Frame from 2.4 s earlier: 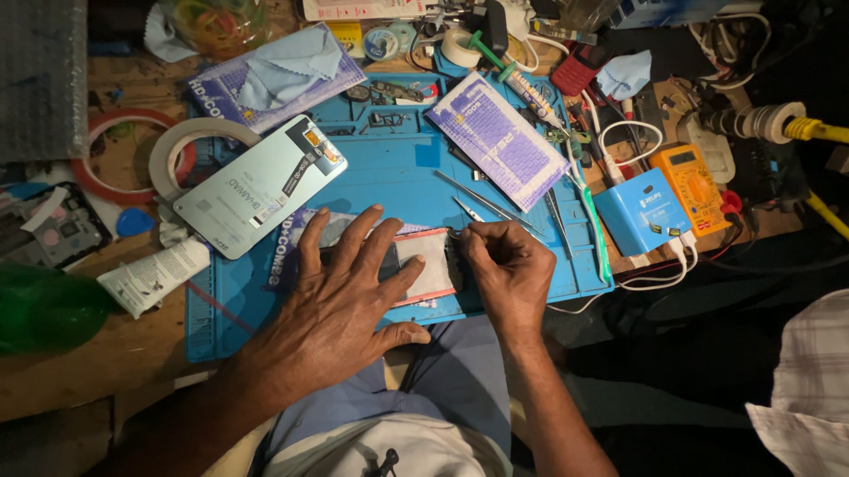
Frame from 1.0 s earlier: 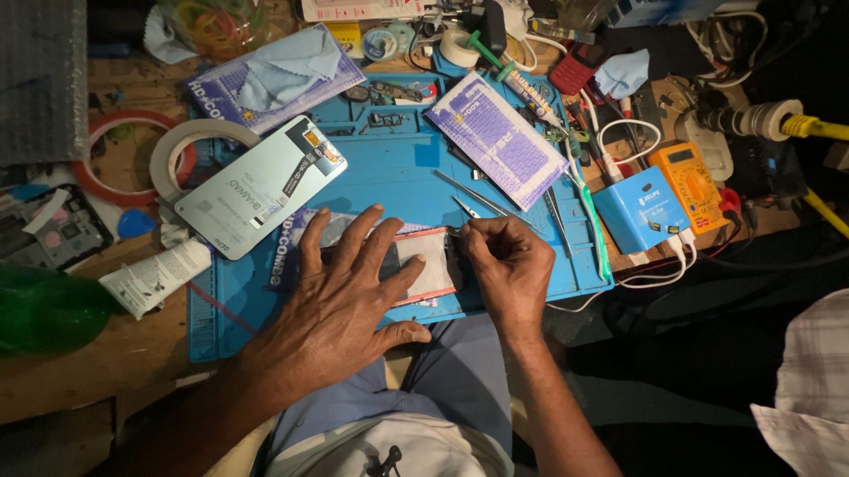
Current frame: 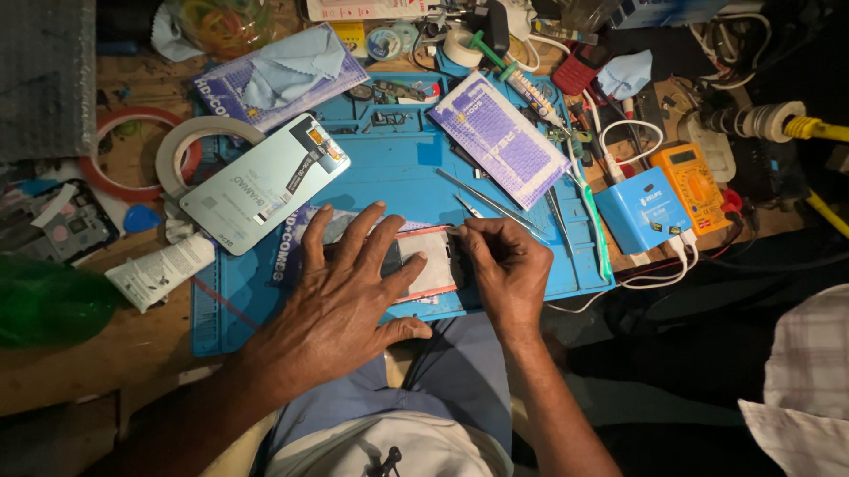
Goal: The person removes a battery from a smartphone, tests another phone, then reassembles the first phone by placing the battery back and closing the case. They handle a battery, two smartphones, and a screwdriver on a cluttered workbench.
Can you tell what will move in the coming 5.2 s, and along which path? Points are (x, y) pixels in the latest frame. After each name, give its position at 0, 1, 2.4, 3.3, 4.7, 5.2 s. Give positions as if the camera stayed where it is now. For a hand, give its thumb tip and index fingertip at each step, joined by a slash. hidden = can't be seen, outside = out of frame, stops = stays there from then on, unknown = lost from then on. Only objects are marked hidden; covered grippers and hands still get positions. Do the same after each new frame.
red-edged smartphone frame without screen: (401, 266) (383, 268) (380, 266) (383, 262) (378, 232) (378, 231)
small metal scraping blade: (454, 231) (445, 228) (446, 231) (498, 250) (459, 251) (455, 252)
left hand: (429, 336)/(412, 266) (438, 230)/(436, 225) (428, 212)/(428, 213) (96, 408)/(74, 332) (318, 287)/(288, 199) (324, 287)/(291, 196)
right hand: (466, 231)/(468, 223) (457, 233)/(461, 229) (456, 240)/(459, 235) (509, 257)/(512, 243) (475, 252)/(468, 247) (469, 253)/(462, 250)

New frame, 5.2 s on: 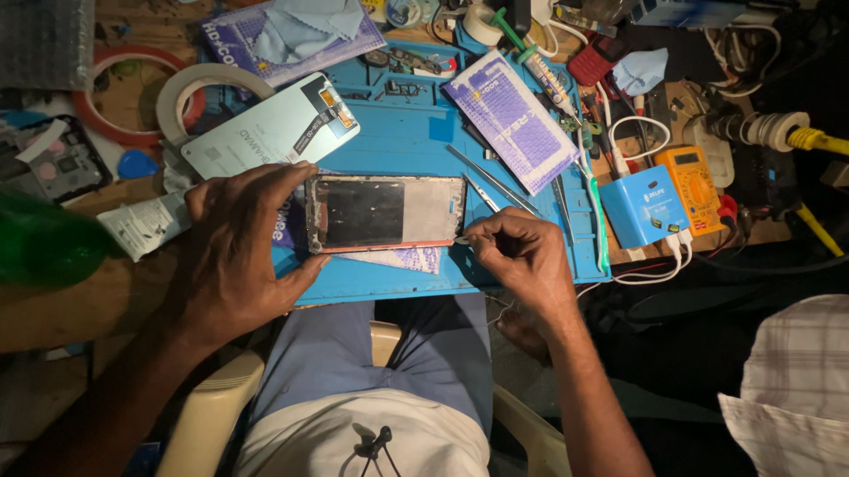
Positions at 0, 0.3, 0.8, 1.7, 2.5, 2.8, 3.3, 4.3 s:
small metal scraping blade: (462, 240) (461, 239) (460, 239) (398, 268) (341, 267) (340, 268) (340, 267) (331, 264)
left hand: (328, 266)/(303, 166) (326, 265)/(303, 166) (324, 262)/(301, 166) (334, 292)/(293, 191) (321, 287)/(286, 194) stops
right hand: (477, 243)/(469, 239) (473, 243)/(466, 239) (472, 242)/(465, 238) (421, 271)/(422, 244) (366, 271)/(346, 253) (364, 271)/(348, 253) (360, 273)/(346, 256) (364, 277)/(335, 263)

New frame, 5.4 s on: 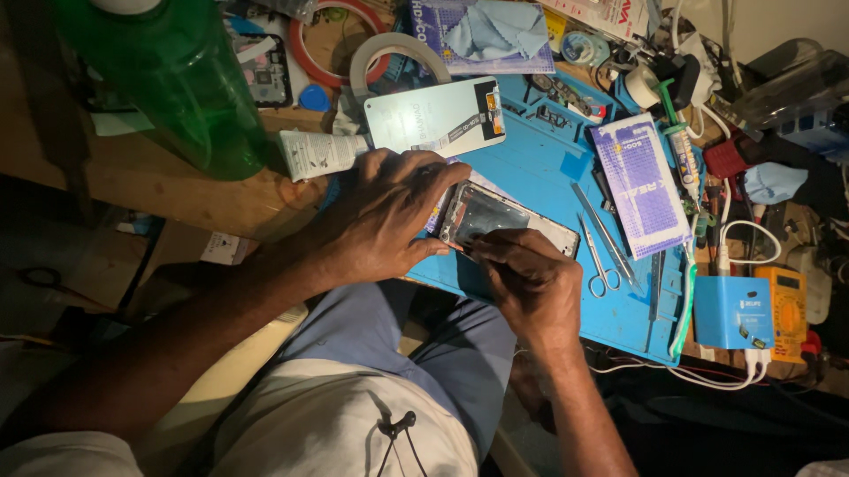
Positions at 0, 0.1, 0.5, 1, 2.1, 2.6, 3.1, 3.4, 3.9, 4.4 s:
right hand: (485, 266)/(477, 244) (485, 264)/(479, 243) (486, 257)/(479, 243) (486, 254)/(480, 241) (482, 253)/(477, 240) stops

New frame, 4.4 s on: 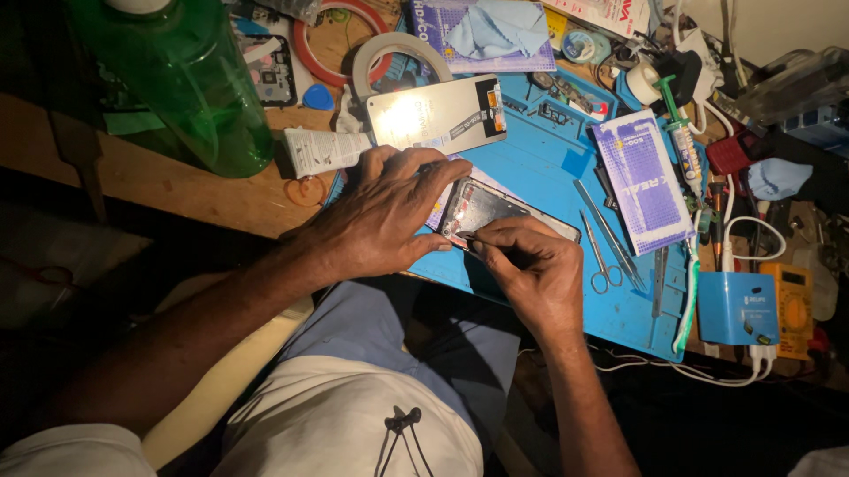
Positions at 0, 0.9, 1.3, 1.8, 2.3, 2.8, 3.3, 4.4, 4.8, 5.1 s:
small metal scraping blade: (468, 236) (467, 235) (472, 233) (468, 236) (482, 232) (484, 207) (487, 200) stops
right hand: (480, 248)/(480, 237) (481, 242)/(480, 233) (483, 238)/(483, 231) (492, 254)/(479, 232) (497, 236)/(494, 219) (501, 211)/(502, 208) (500, 203)/(498, 212) (499, 201)/(495, 206) stops

